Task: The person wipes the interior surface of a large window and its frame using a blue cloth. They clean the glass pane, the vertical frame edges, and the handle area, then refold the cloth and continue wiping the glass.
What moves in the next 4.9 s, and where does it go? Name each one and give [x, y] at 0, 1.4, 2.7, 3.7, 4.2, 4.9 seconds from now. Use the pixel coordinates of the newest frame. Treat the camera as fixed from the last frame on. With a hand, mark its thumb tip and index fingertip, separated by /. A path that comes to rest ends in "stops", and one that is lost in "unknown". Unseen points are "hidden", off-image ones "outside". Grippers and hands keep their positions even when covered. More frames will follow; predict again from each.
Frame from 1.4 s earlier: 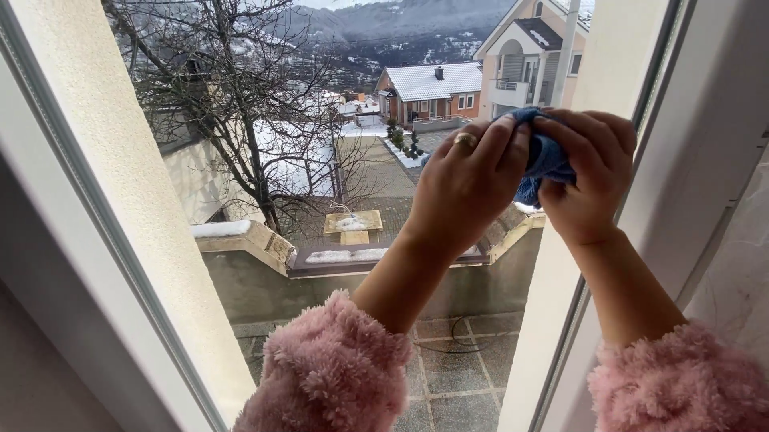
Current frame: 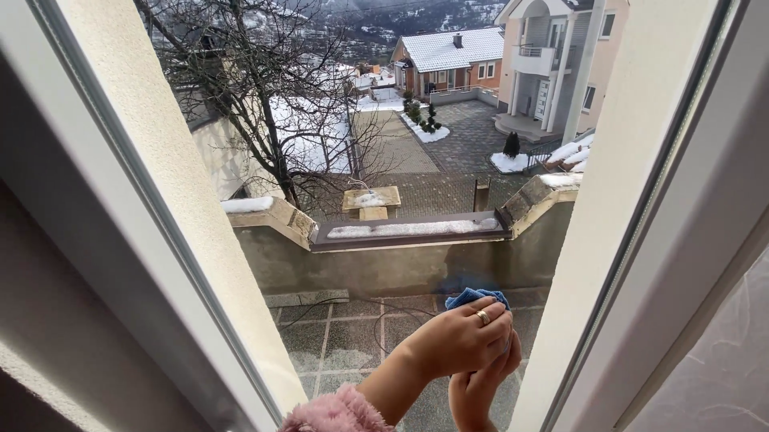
blue cleaning cloth: [477, 302] [332, 298] [433, 223] [509, 366] [611, 189] [532, 383]
left hand: [497, 332]/[505, 329] [302, 321]/[318, 291] [379, 247]/[399, 223] [477, 373]/[490, 359] [582, 208]/[594, 188] [520, 396]/[531, 384]
right hand: [472, 346]/[502, 329] [336, 303]/[320, 293] [428, 221]/[408, 220] [516, 365]/[496, 359] [612, 184]/[607, 170] [542, 404]/[531, 378]

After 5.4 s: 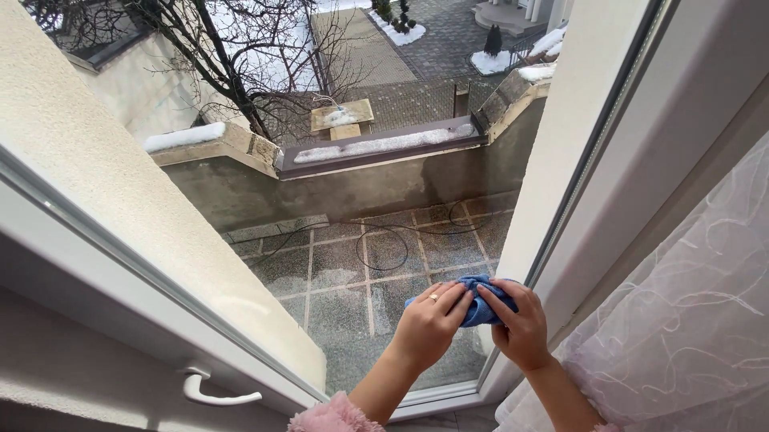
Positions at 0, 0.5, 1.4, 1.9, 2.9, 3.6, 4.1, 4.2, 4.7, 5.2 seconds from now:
blue cleaning cloth: [476, 301] [473, 194] [447, 300] [378, 39] [323, 288] [103, 50] [294, 309] [300, 317] [88, 109] [6, 171]
left hand: [456, 306]/[472, 292] [448, 207]/[468, 191] [422, 301]/[431, 288] [339, 44]/[340, 10] [306, 289]/[311, 277] [88, 66]/[57, 33] [274, 315]/[282, 303] [277, 321]/[287, 309] [96, 118]/[41, 84] outside/[1, 201]
right hand: [497, 308]/[482, 289] [489, 204]/[470, 189] [451, 293]/[437, 282] outside [342, 275]/[323, 268] [156, 37]/[80, 4] [318, 307]/[296, 298] [320, 312]/[299, 303] [115, 92]/[43, 64] outside

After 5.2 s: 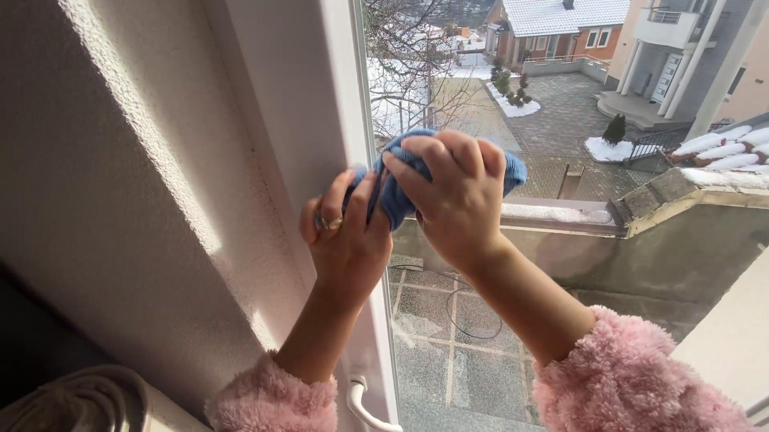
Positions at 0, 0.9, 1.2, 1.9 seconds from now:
blue cleaning cloth: [408, 178] [446, 315] [572, 248] outside
left hand: [370, 197]/[383, 196] [447, 363]/[437, 349] [557, 298]/[548, 270] outside
right hand: [406, 165]/[390, 162] [431, 331]/[436, 334] [556, 247]/[550, 251] outside

